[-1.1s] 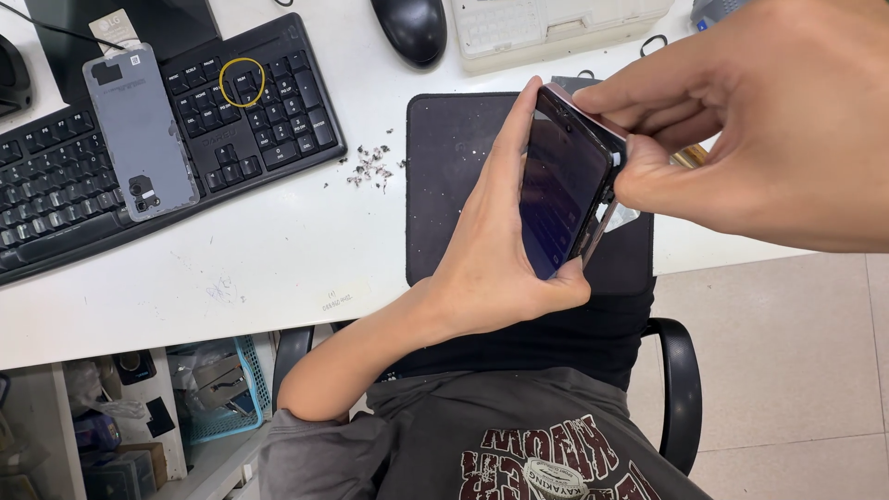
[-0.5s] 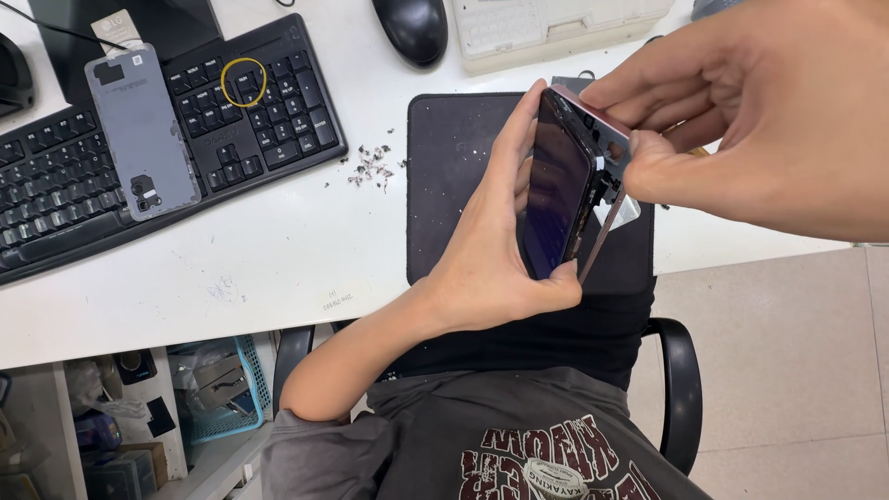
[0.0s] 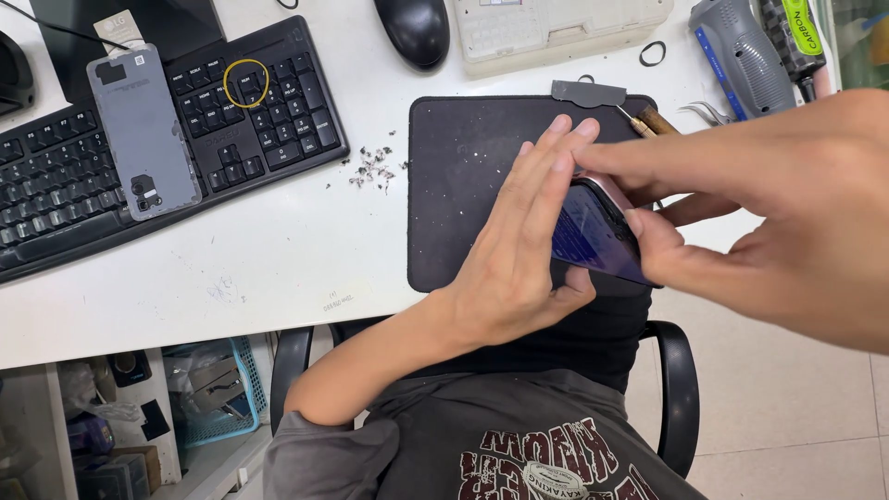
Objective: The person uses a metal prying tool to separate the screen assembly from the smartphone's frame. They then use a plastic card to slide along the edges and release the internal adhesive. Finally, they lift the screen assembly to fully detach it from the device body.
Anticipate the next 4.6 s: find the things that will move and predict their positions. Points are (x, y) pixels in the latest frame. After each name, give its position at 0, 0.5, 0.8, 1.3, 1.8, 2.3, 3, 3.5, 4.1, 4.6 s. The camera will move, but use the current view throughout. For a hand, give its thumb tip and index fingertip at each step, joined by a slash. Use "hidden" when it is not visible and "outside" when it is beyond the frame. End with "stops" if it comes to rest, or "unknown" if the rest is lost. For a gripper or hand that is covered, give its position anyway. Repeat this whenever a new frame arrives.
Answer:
pink-framed smartphone: (600, 229) (573, 242) (572, 242) (570, 244) (572, 246) (582, 196) (542, 140) (498, 94) (548, 183) (551, 183)
left hand: (585, 257)/(556, 165) (573, 234)/(587, 203) (586, 245)/(600, 226) (560, 238)/(581, 217) (562, 246)/(574, 209) (555, 276)/(544, 149) (535, 216)/(535, 106) (474, 126)/(513, 90) (556, 203)/(528, 73) (570, 249)/(564, 202)
right hand: (643, 221)/(586, 149) (658, 245)/(624, 202) (677, 268)/(630, 225) (684, 289)/(614, 240) (696, 291)/(631, 216) (584, 269)/(609, 98) (558, 159)/(560, 8) (536, 258)/(521, 142) (533, 261)/(528, 111) (566, 233)/(583, 120)

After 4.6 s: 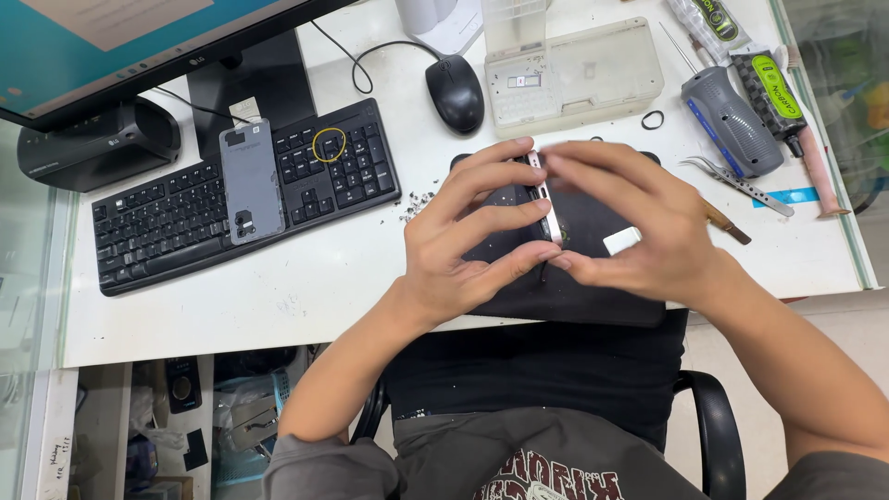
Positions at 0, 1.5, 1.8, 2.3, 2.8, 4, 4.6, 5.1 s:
pink-framed smartphone: (542, 204) (554, 210) (549, 214) (552, 215) (556, 219) (556, 233) (543, 248) (540, 285)
left hand: (556, 249)/(547, 211) (566, 256)/(557, 227) (563, 250)/(546, 228) (563, 250)/(542, 231) (558, 257)/(541, 239) (549, 280)/(549, 239) (507, 229)/(507, 200) (520, 308)/(557, 241)
right hand: (560, 250)/(560, 162) (547, 254)/(572, 201) (545, 253)/(563, 202) (528, 271)/(552, 243) (530, 272)/(552, 255) (562, 277)/(538, 165) (559, 291)/(535, 235) (567, 366)/(524, 394)

